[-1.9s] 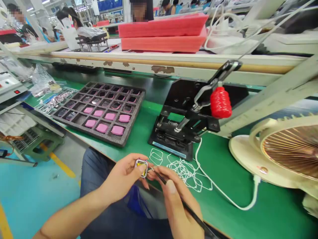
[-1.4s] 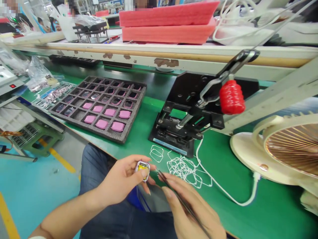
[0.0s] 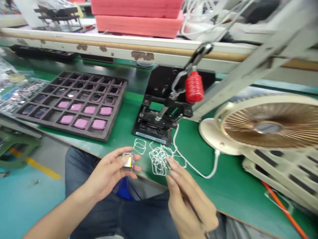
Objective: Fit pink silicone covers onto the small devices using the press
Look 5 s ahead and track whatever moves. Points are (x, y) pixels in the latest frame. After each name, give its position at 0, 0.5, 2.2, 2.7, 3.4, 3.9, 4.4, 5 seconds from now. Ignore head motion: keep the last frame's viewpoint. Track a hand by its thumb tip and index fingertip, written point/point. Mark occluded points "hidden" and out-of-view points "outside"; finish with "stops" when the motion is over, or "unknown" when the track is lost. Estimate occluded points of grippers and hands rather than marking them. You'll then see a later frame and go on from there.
black tweezers: (188, 200) (220, 183) outside outside outside (163, 195) (163, 197) (160, 196)
small device with yellow battery: (128, 161) (135, 162) (144, 182) (149, 179) (156, 176) (151, 168) (150, 169) (149, 173)
tiny silver component: hidden hidden hidden hidden outside (149, 184) (149, 181) (146, 183)
left hand: (129, 156)/(134, 150) (133, 155)/(139, 149) (144, 175)/(143, 168) unknown
right hand: (168, 176)/(167, 171) (202, 163)/(189, 170) outside outside outside (154, 184)/(147, 196) (151, 183)/(142, 185) (148, 184)/(149, 190)

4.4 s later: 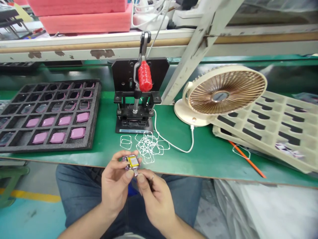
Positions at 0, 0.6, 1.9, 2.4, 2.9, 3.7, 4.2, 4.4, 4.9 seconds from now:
black tweezers: (151, 183) (148, 183) outside outside outside (170, 203) (154, 207) (163, 201) (165, 184)
small device with yellow battery: (133, 162) (134, 167) hidden hidden hidden (142, 177) (140, 173) (142, 179) (144, 182)
pink cover: hidden hidden hidden outside (300, 221) (146, 178) (142, 173) (142, 177) (144, 180)
right hand: (138, 175)/(131, 180) (135, 177)/(138, 182) outside outside (309, 221)/(304, 223) (150, 188)/(148, 180) (149, 186)/(145, 174) (146, 184)/(147, 173) (147, 181)/(152, 195)

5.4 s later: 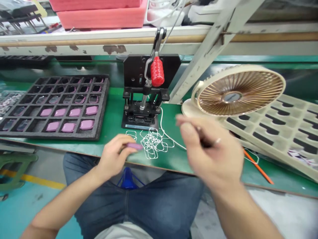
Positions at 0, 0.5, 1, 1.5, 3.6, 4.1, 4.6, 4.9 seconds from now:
black tweezers: (206, 138) outside (174, 109) (161, 146) hidden hidden (149, 156) (147, 175)
small device with yellow battery: (133, 146) (137, 127) (122, 122) (139, 120) hidden hidden hidden hidden
small device with yellow battery: (22, 125) (22, 125) (22, 125) (22, 125) hidden hidden (82, 151) (119, 162)
small device in pink cover: hidden (140, 114) (139, 114) (143, 141) (23, 124) (30, 125) (38, 126) (38, 126)
pink cover: (133, 145) (137, 127) (122, 121) (139, 120) hidden hidden hidden hidden
press lever with red handle: (158, 72) outside outside outside hidden (156, 74) stops
left hand: (134, 147)/(138, 144) (137, 129)/(140, 126) (124, 123)/(127, 120) (135, 122)/(142, 119) (24, 128)/(24, 122) (32, 119)/(29, 115) (80, 148)/(86, 138) (122, 160)/(124, 151)

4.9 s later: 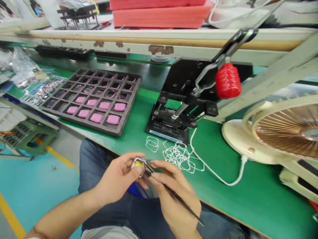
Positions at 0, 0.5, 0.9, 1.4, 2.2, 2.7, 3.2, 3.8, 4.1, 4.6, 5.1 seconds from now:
black tweezers: (174, 194) (167, 194) (164, 196) (171, 200) (266, 224) outside outside hidden outside (178, 182) (185, 191)
small device with yellow battery: (139, 166) (139, 166) (139, 165) (141, 165) (147, 147) (164, 184) (178, 199) (172, 194) (174, 180) (163, 172) (164, 174)
tiny silver component: hidden hidden hidden hidden hidden hidden hidden outside (273, 214) (167, 174) (170, 177)
left hand: (146, 166)/(147, 157) (144, 165)/(146, 155) (145, 164)/(146, 155) (142, 159)/(146, 155) (147, 143)/(148, 137) (167, 181)/(162, 168) (180, 192)/(173, 177) (171, 186)/(171, 174) (173, 173)/(178, 169) (169, 170)/(170, 164) (170, 168)/(170, 162)
right hand: (153, 176)/(151, 175) (148, 177)/(145, 174) (146, 178)/(143, 175) (157, 183)/(157, 182) (226, 191)/(210, 190) outside outside outside (295, 215)/(283, 212) (170, 181)/(166, 178) (175, 183)/(170, 177)

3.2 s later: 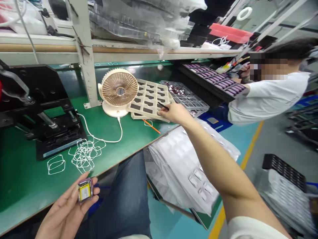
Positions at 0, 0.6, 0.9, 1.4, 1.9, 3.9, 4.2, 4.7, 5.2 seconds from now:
black tweezers: (164, 106) (170, 101) (128, 135) (73, 182) (80, 183) (207, 177) (202, 178) (137, 181) (103, 200)
small device with yellow battery: (85, 191) (80, 193) (73, 181) (60, 187) (62, 187) (109, 188) (108, 186) (107, 183) (84, 184)
pink cover: hidden hidden hidden hidden hidden (194, 182) (198, 183) (119, 171) (86, 182)
tiny silver component: hidden (163, 106) (120, 144) (62, 187) (66, 186) hidden hidden hidden hidden
left hand: (83, 185)/(86, 172) (75, 189)/(79, 174) (67, 180)/(72, 170) (61, 181)/(63, 173) (60, 179)/(62, 172) (114, 186)/(109, 171) unknown
right hand: (158, 112)/(163, 113) (164, 105)/(168, 109) (121, 139)/(123, 139) (67, 189)/(62, 191) (73, 186)/(65, 186) (197, 176)/(204, 179) (196, 180)/(202, 183) (125, 174)/(123, 172) (99, 186)/(88, 182)

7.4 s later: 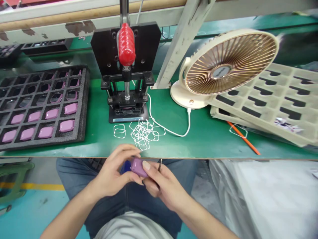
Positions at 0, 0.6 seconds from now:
black tweezers: (160, 166) (149, 174)
small device with yellow battery: (140, 168) (133, 173)
pink cover: (140, 167) (132, 172)
left hand: (140, 175)/(143, 155) (125, 170)/(134, 165)
right hand: (143, 162)/(145, 178) (134, 166)/(143, 182)

